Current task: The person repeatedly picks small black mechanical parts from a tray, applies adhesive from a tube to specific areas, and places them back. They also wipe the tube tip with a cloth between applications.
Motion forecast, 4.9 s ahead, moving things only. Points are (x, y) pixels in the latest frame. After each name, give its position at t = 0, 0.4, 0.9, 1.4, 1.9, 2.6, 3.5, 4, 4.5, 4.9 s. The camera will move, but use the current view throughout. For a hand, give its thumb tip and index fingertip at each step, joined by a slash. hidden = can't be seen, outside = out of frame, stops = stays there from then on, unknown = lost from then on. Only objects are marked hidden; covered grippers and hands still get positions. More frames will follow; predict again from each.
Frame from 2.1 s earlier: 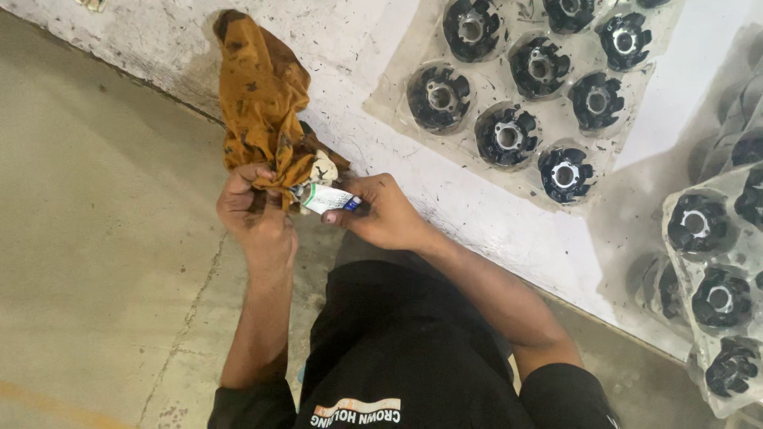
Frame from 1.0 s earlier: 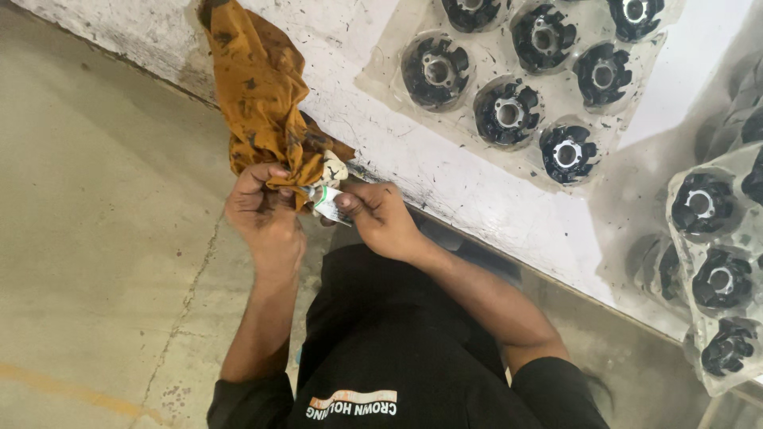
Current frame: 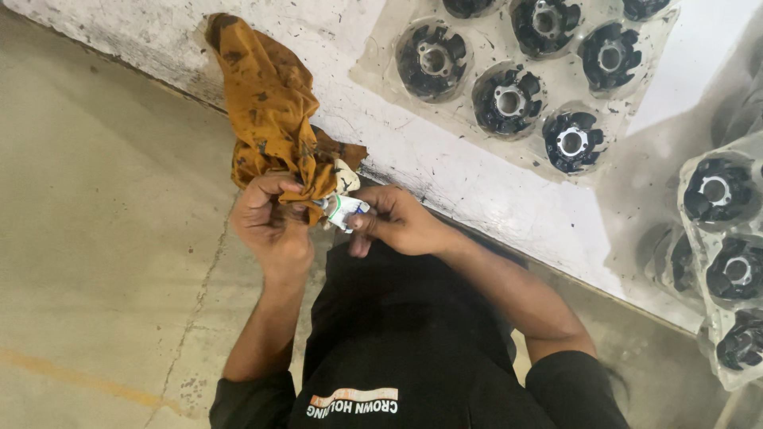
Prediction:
stained orange cloth: (274, 116) (280, 115) (302, 129) (306, 140) (330, 162) (317, 152) (217, 36) stops
small adhesive tube: (346, 211) (340, 218) (344, 231) (358, 229) (362, 233) (357, 206) (505, 221) (517, 226) (478, 245) (469, 250)
black round stator core: (432, 61) (432, 61) (432, 61) (432, 61) (432, 61) (432, 61) (432, 61) (433, 105) (416, 188) (436, 212)
left hand: (298, 196)/(294, 192) (292, 193)/(286, 187) (302, 200)/(298, 191) (305, 211)/(295, 206) (318, 220)/(318, 226) (295, 188)/(280, 174) (411, 89)/(407, 67) (441, 136)/(421, 111) (388, 204)/(403, 152) (403, 230)/(433, 199)
right hand: (352, 219)/(342, 222) (352, 241)/(352, 222) (366, 245)/(355, 242) (386, 233)/(365, 223) (377, 235)/(373, 227) (368, 212)/(377, 195) (507, 232)/(508, 209) (516, 240)/(523, 217) (472, 256)/(497, 239) (469, 254)/(490, 244)

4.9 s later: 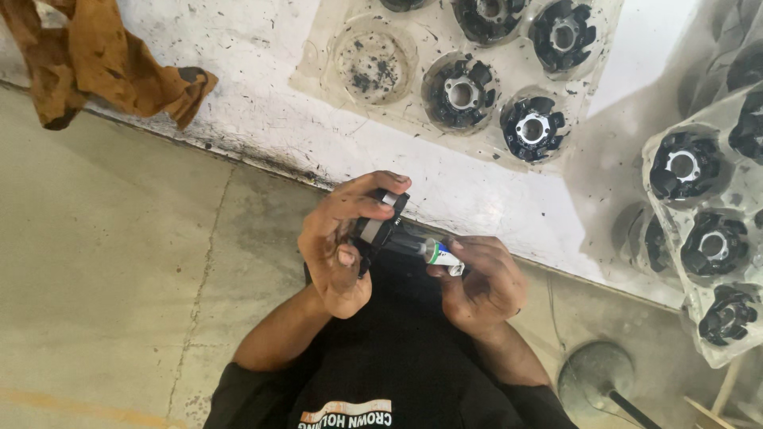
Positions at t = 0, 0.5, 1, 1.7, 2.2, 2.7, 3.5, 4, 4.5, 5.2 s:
small adhesive tube: (439, 254) (435, 256) (436, 258) (441, 253) (442, 253) (488, 233) (508, 214) (502, 226) (479, 265) (477, 267)
black round stator core: (378, 229) (388, 222) (381, 222) (381, 217) (385, 215) (357, 111) (407, 68) stops
black round stator core: (403, 2) hidden hidden hidden hidden hidden hidden (439, 148) (462, 240) (471, 225)
left hand: (348, 250)/(384, 209) (371, 247)/(396, 210) (354, 236)/(386, 208) (329, 214)/(365, 175) (331, 204)/(371, 175) (297, 92)/(328, 67) unknown
right hand: (440, 257)/(459, 246) (436, 255)/(453, 256) (440, 253)/(454, 257) (441, 250)/(462, 251) (443, 251)/(461, 248) (480, 241)/(503, 223) (511, 223)/(529, 207) (497, 237)/(525, 223) (475, 268)/(499, 282) (473, 269)/(491, 287)

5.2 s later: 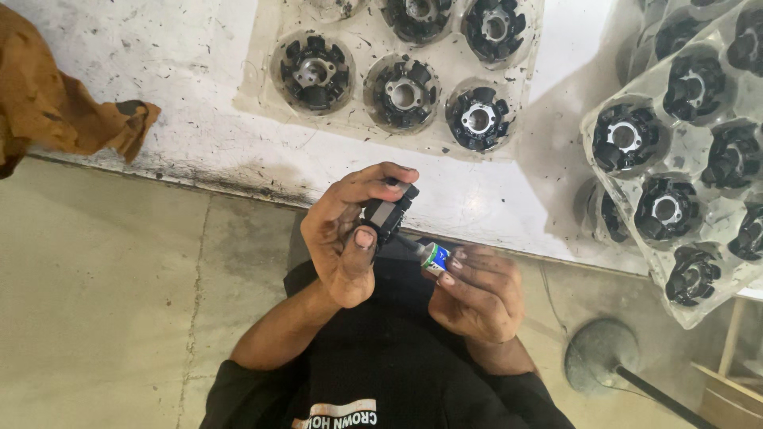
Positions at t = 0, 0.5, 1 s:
black round stator core: (385, 214) (369, 213) (378, 212)
left hand: (366, 229)/(389, 190) (323, 214)/(360, 179) (332, 197)/(371, 167)

